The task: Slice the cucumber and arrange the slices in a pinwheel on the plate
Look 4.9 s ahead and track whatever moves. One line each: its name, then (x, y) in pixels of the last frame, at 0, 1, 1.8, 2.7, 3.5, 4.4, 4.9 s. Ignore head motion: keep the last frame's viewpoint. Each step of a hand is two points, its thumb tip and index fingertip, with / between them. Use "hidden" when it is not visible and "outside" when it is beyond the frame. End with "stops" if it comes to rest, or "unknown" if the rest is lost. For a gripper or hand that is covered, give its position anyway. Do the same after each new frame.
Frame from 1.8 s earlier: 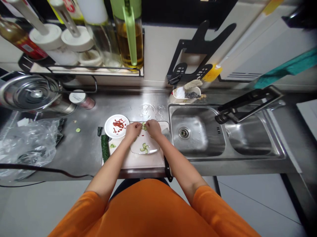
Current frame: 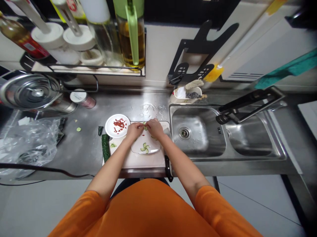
left hand: (142, 127)/(144, 125) (143, 127)/(144, 126) (139, 128)/(141, 126) (144, 137)/(146, 136) (153, 136)/(155, 135) stops
right hand: (147, 125)/(146, 126) (148, 125)/(146, 126) (147, 130)/(147, 131) (162, 138)/(161, 139) (158, 137)/(157, 137) stops

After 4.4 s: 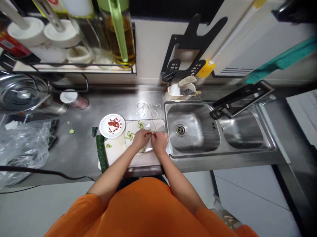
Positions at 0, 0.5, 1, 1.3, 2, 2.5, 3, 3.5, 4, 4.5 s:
left hand: (149, 134)/(151, 133) (149, 134)/(151, 133) (144, 135)/(145, 133) (117, 133)/(117, 132) (110, 126)/(109, 125) (109, 126)/(109, 126) (134, 142)/(136, 142) (140, 147)/(141, 147) (139, 149)/(141, 147) (139, 149)/(141, 148)
right hand: (153, 135)/(153, 135) (153, 135)/(153, 136) (154, 138)/(154, 138) (149, 143)/(148, 143) (147, 144)/(146, 145) (147, 144)/(146, 145) (144, 144)/(143, 143) (144, 146)/(143, 147) stops

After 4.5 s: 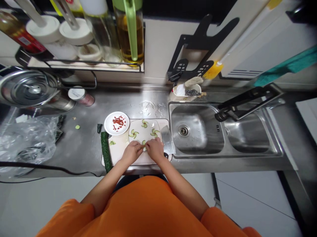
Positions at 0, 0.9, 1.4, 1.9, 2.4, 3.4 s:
left hand: (142, 148)/(144, 147) (140, 146)/(142, 145) (129, 146)/(128, 141) (133, 146)/(131, 142) (134, 146)/(133, 142) (130, 148)/(129, 143)
right hand: (146, 144)/(147, 147) (149, 144)/(147, 145) (162, 144)/(161, 139) (161, 145)/(159, 141) (161, 145)/(159, 142) (153, 144)/(155, 138)

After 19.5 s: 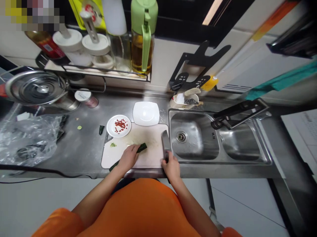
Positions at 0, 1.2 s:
black-handled cleaver: (165, 147) (149, 146)
left hand: (137, 152)/(140, 145) (144, 150)/(147, 145)
right hand: (166, 160)/(168, 152) (154, 158)/(150, 154)

